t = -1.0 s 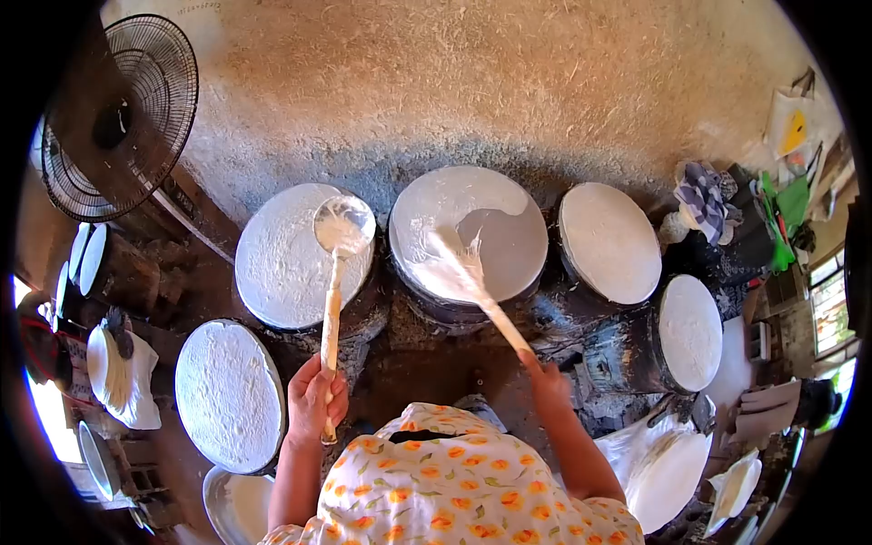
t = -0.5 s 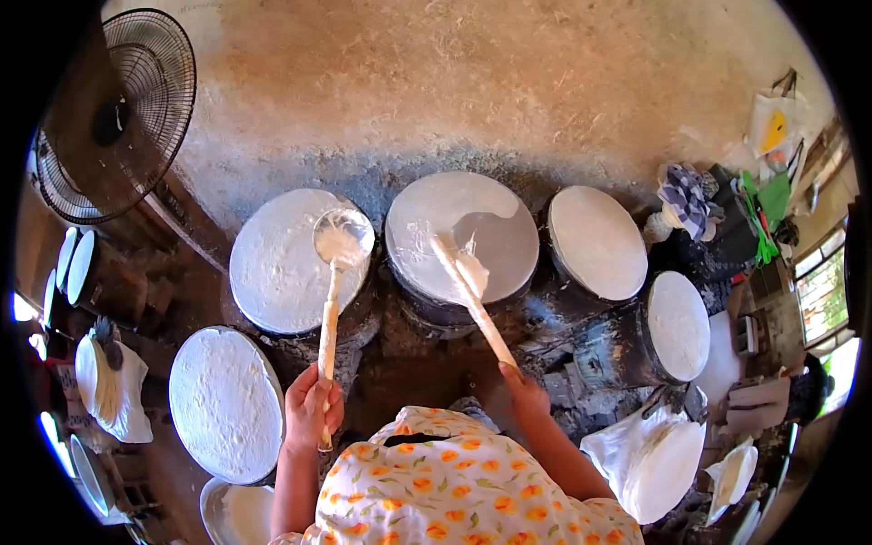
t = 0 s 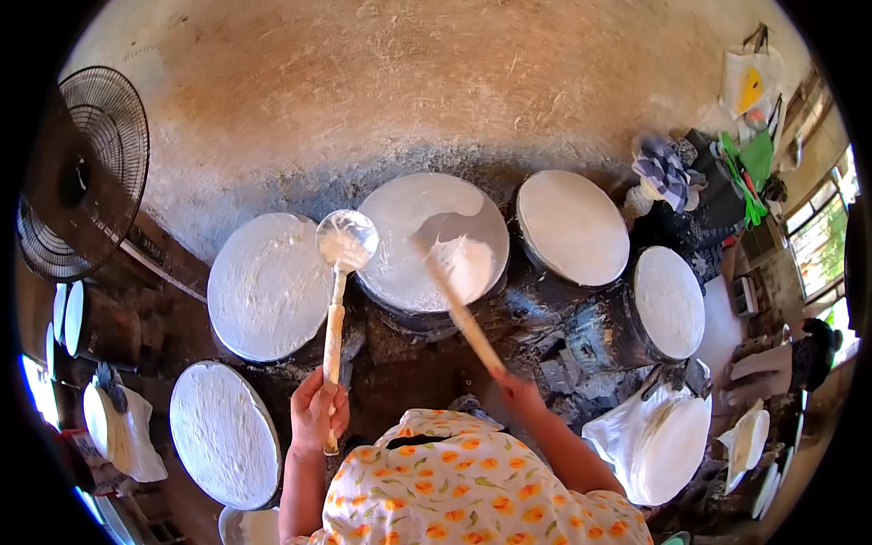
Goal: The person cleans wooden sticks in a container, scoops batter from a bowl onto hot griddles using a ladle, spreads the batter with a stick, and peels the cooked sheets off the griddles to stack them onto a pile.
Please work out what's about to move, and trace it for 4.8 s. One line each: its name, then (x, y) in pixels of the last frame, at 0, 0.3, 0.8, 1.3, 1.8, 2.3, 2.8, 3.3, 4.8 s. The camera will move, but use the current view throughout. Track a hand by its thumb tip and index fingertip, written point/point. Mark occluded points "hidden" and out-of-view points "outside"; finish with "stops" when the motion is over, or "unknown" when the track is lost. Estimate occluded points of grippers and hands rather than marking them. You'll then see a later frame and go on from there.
metal ladle with wooden handle: (337, 305) (372, 281) (369, 248) (383, 254) (412, 249) (407, 250) (386, 256) (403, 309) (265, 427)
long flat wooden stick: (461, 313) (497, 280) (498, 244) (498, 229) (473, 261) (444, 275) (455, 289) (434, 309) (463, 289)
left hand: (332, 382)/(338, 387) (350, 363)/(359, 352) (339, 349)/(350, 330) (357, 356)/(362, 339) (372, 345)/(381, 330) (372, 339)/(382, 327) (363, 323)/(368, 334) (392, 367)/(394, 371) (279, 494)/(286, 468)
right hand: (501, 390)/(493, 373) (527, 350)/(522, 333) (533, 299)/(523, 281) (528, 290)/(520, 264) (506, 316)/(495, 288) (498, 335)/(480, 309) (520, 337)/(498, 315) (491, 376)/(473, 349) (515, 349)/(499, 324)

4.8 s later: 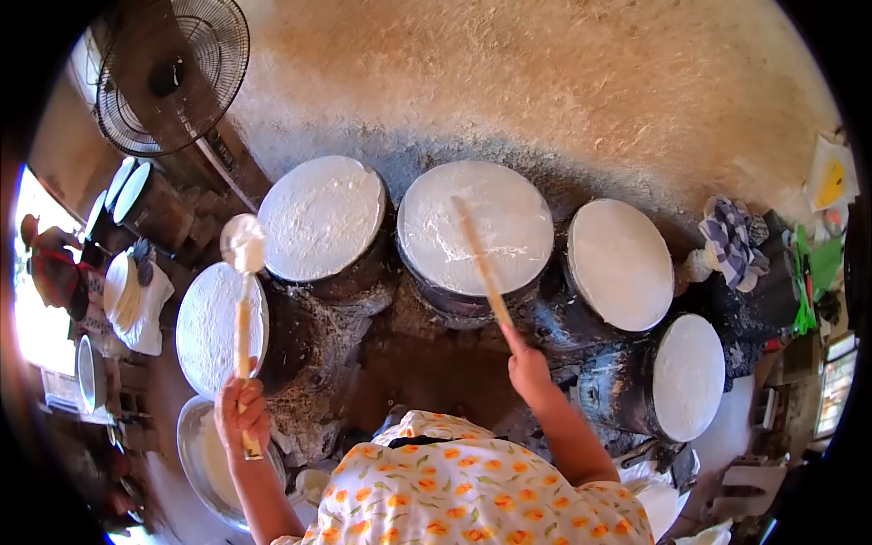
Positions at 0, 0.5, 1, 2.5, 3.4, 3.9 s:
metal ladle with wooden handle: (244, 311) (169, 462) (256, 481) (206, 471) hidden hidden
long flat wooden stick: (488, 279) (495, 303) (338, 337) (367, 362) outside outside
round white cooked sheet: (218, 330) (218, 330) (218, 330) (172, 285) (605, 537) (624, 524)
left hand: (231, 380)/(250, 362) (186, 483)/(188, 473) (260, 487)/(265, 484) (144, 340)/(144, 337) outside (611, 516)/(613, 512)
right hand: (515, 357)/(508, 325) (520, 370)/(514, 343) (395, 389)/(376, 356) (418, 455)/(415, 420) outside outside

